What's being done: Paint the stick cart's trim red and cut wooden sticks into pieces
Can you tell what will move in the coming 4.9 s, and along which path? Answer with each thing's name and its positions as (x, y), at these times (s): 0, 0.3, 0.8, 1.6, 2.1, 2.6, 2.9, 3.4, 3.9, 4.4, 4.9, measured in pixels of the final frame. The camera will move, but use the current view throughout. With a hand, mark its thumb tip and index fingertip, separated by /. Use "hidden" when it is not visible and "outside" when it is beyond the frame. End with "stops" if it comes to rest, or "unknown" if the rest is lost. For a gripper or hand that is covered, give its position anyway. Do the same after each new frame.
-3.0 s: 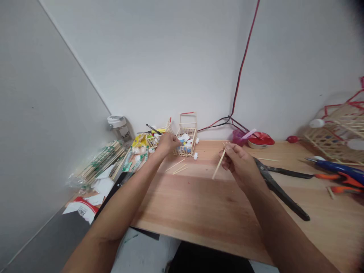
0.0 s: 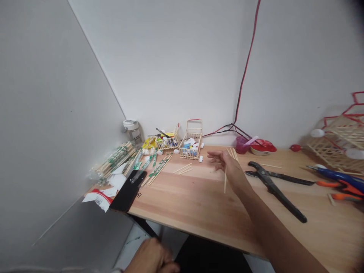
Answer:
wooden stick: (225, 178) (221, 176) (222, 177) (189, 136) (172, 133) (175, 137) (175, 136) (176, 135) stops
left hand: (183, 259)/(168, 271) (205, 187)/(206, 172) (225, 181)/(222, 172) (187, 137)/(190, 137) (170, 137)/(172, 139) (173, 138)/(174, 140) (174, 137)/(176, 139) stops
right hand: (223, 150)/(210, 153) (220, 153)/(206, 149) (219, 153)/(206, 149) (222, 152)/(212, 153) (215, 157)/(209, 157) (212, 158)/(207, 159) (211, 160)/(206, 158) (210, 161)/(205, 160) (208, 162)/(204, 160) stops

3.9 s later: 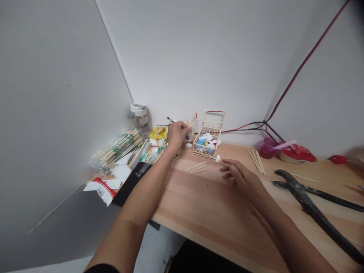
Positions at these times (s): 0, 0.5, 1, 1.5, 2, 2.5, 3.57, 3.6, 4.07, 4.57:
wooden stick: (191, 125) (191, 125) (191, 125) (192, 125) (185, 132) (210, 171) (226, 172) (226, 172) (229, 168) (227, 131)
left hand: (190, 128)/(188, 131) (190, 128)/(188, 130) (190, 129)/(189, 130) (189, 128)/(190, 130) (185, 128)/(186, 131) (214, 160)/(210, 162) (225, 173)/(228, 177) (224, 173)/(228, 177) (226, 170)/(228, 172) (208, 156)/(214, 146)
right hand: (230, 166)/(223, 161) (230, 167)/(222, 162) (229, 167)/(222, 163) (226, 170)/(221, 162) (225, 171)/(222, 161) (230, 166)/(224, 159) (230, 172)/(228, 172) (230, 172)/(228, 172) (236, 168)/(233, 170) (239, 120)/(237, 125)

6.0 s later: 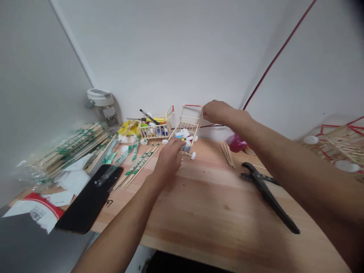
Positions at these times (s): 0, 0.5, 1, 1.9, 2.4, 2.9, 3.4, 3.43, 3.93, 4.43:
wooden stick: (199, 125) (198, 125) (198, 126) (198, 127) (197, 128) (196, 129) (196, 129) (196, 129) (205, 141) (204, 165)
left hand: (176, 153)/(188, 145) (175, 153)/(188, 145) (175, 153)/(187, 145) (175, 154)/(187, 146) (175, 153)/(187, 146) (175, 154)/(187, 147) (175, 153)/(187, 146) (175, 153)/(187, 146) (185, 150)/(189, 141) (201, 166)/(205, 167)

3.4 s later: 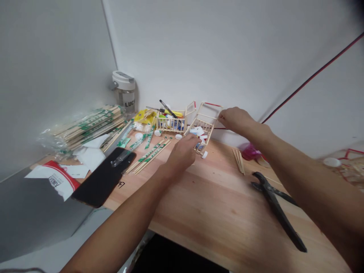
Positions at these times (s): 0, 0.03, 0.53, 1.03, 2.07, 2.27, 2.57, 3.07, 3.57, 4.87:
wooden stick: (212, 129) (212, 129) (223, 142) (220, 165) (212, 161) (213, 164) (209, 162) (215, 162) (211, 161) (209, 144)
black cutting pliers: (272, 199) (272, 199) (272, 199) (272, 199) (272, 199) (272, 199) (273, 197) (325, 200) (244, 158) (225, 164)
left hand: (190, 149)/(203, 144) (190, 148)/(203, 144) (203, 146)/(210, 139) (217, 166)/(220, 167) (218, 161)/(216, 166) (220, 161)/(216, 164) (216, 159)/(213, 163) (221, 160)/(216, 164) (224, 158)/(215, 161) (211, 146)/(209, 150)
right hand: (222, 119)/(223, 124) (222, 120)/(223, 124) (237, 134)/(235, 138) (221, 163)/(219, 167) (281, 186)/(276, 192) (286, 213)/(289, 218) (276, 209)/(277, 211) (318, 220)/(312, 211) (245, 180)/(231, 165) (228, 173)/(216, 164)

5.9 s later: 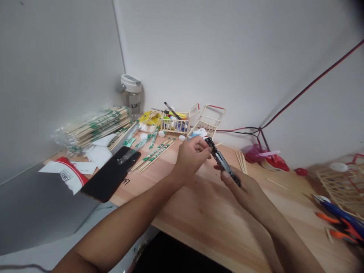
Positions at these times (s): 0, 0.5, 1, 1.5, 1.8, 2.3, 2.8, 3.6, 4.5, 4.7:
wooden stick: (209, 149) (209, 150) (214, 153) (221, 155) (221, 155) (218, 156) (220, 156) (221, 165) (216, 168) (216, 168)
black cutting pliers: (222, 161) (221, 162) (230, 164) (233, 166) (233, 166) (231, 169) (233, 168) (233, 173) (227, 175) (226, 175)
left hand: (212, 149)/(209, 151) (209, 152)/(209, 153) (204, 138)/(208, 145) (216, 158)/(216, 159) (218, 157)/(220, 161) (218, 157)/(221, 162) (217, 157)/(219, 164) (218, 167)/(215, 176) (214, 171)/(211, 179) (212, 171)/(210, 178)
right hand: (222, 173)/(215, 167) (221, 173)/(215, 172) (230, 174)/(225, 179) (233, 177)/(227, 181) (231, 178)/(227, 181) (234, 179)/(222, 177) (233, 179)/(226, 182) (234, 184)/(237, 200) (230, 183)/(235, 201) (229, 183)/(232, 200)

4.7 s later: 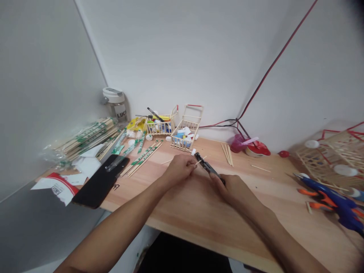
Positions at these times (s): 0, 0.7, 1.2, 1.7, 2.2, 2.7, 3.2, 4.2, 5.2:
wooden stick: (198, 162) (176, 148) (195, 161) (199, 159) (169, 156) (171, 152) (160, 150) (222, 186) (217, 179)
black cutting pliers: (208, 167) (225, 164) (226, 161) (231, 160) (226, 161) (224, 161) (225, 162) (240, 159) (231, 170)
wooden stick: (167, 162) (167, 162) (167, 162) (167, 162) (167, 162) (176, 156) (156, 158) (235, 197) (225, 188)
left hand: (195, 166)/(194, 173) (182, 149)/(181, 151) (201, 161)/(203, 161) (204, 158)/(199, 156) (168, 158)/(167, 161) (164, 156)/(167, 157) (164, 159)/(159, 159) (230, 202)/(224, 195) (214, 188)/(218, 191)
right hand: (210, 174)/(217, 190) (230, 165)/(225, 185) (234, 163)/(216, 174) (240, 165)/(220, 176) (232, 165)/(217, 175) (229, 167)/(214, 176) (228, 166)/(216, 177) (223, 174)/(217, 172) (219, 178)/(221, 182)

